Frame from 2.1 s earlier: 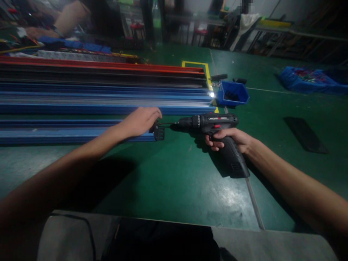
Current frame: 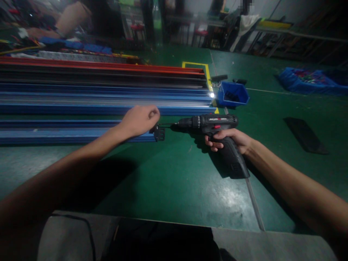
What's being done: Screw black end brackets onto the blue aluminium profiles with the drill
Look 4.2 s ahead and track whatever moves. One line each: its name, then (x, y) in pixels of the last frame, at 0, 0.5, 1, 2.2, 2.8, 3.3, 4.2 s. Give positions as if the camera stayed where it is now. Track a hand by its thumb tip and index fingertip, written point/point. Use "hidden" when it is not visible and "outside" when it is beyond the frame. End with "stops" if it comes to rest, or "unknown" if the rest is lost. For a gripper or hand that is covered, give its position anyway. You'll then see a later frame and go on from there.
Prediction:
blue aluminium profile with black bracket: (60, 132) (60, 132) (61, 133) (58, 133) (58, 134) (57, 134) (49, 133)

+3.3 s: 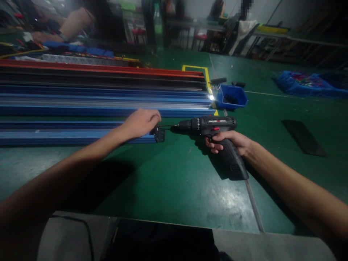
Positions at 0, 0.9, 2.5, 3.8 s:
black cordless drill: (215, 131) (217, 131) (285, 167) hidden
blue aluminium profile with black bracket: (60, 135) (52, 134) outside outside
left hand: (158, 117)/(160, 122) (158, 117)/(161, 122) (149, 112)/(148, 117) (83, 138)/(80, 125)
right hand: (213, 140)/(210, 142) (214, 140)/(206, 142) (278, 179)/(274, 169) unknown

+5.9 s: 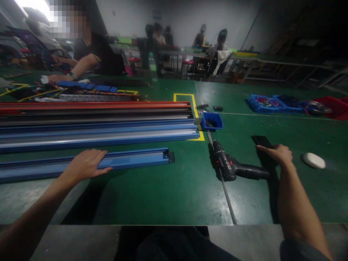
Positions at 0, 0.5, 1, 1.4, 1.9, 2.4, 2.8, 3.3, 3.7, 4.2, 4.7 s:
blue aluminium profile with black bracket: (63, 167) (81, 164) (81, 165) (66, 166) (67, 170) (72, 171) (67, 175) (78, 174) stops
light blue aluminium profile: (92, 141) (92, 141) (92, 141) (92, 141) (92, 141) (92, 141) (92, 141) (92, 141) (57, 147) (63, 147) (65, 151)
left hand: (111, 165)/(106, 154) (109, 166)/(104, 154) (115, 165)/(110, 155) (121, 165)/(114, 154) (135, 168)/(126, 157) (149, 170)/(140, 159) (150, 171)/(142, 159) (97, 139)/(93, 133) (83, 144)/(84, 141) (82, 147)/(81, 143) (78, 154)/(76, 148)

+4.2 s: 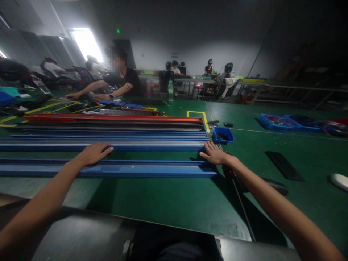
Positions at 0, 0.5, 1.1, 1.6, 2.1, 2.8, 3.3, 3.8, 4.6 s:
light blue aluminium profile: (103, 146) (103, 149) (109, 150) (106, 152) (110, 153) stops
dark blue aluminium profile: (109, 136) (109, 136) (109, 136) (109, 136) (109, 136) (110, 135) (112, 136) (112, 137) (113, 144)
left hand: (112, 149)/(110, 146) (109, 154)/(106, 150) (105, 155)/(104, 154) (102, 154)/(101, 157) (98, 155)/(99, 157) (115, 141)/(111, 136) (115, 141)/(112, 135) (114, 142)/(111, 137) (111, 146)/(107, 142)
right hand: (198, 153)/(205, 143) (198, 159)/(205, 145) (203, 163)/(205, 150) (206, 163)/(206, 153) (206, 163)/(207, 153) (199, 139)/(199, 135) (196, 142)/(199, 138) (196, 143)/(201, 141) (202, 150)/(201, 146)

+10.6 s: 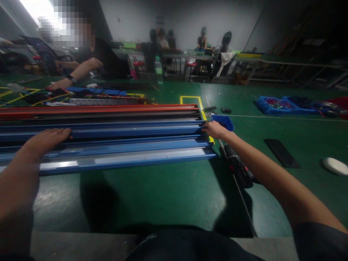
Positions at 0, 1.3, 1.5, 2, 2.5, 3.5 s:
dark blue aluminium profile: (103, 130) (104, 134) (104, 134) (96, 138) (92, 138) (98, 134)
right hand: (203, 130)/(205, 133) (199, 127)/(200, 126) (195, 123)/(199, 123) (196, 136)/(202, 134) stops

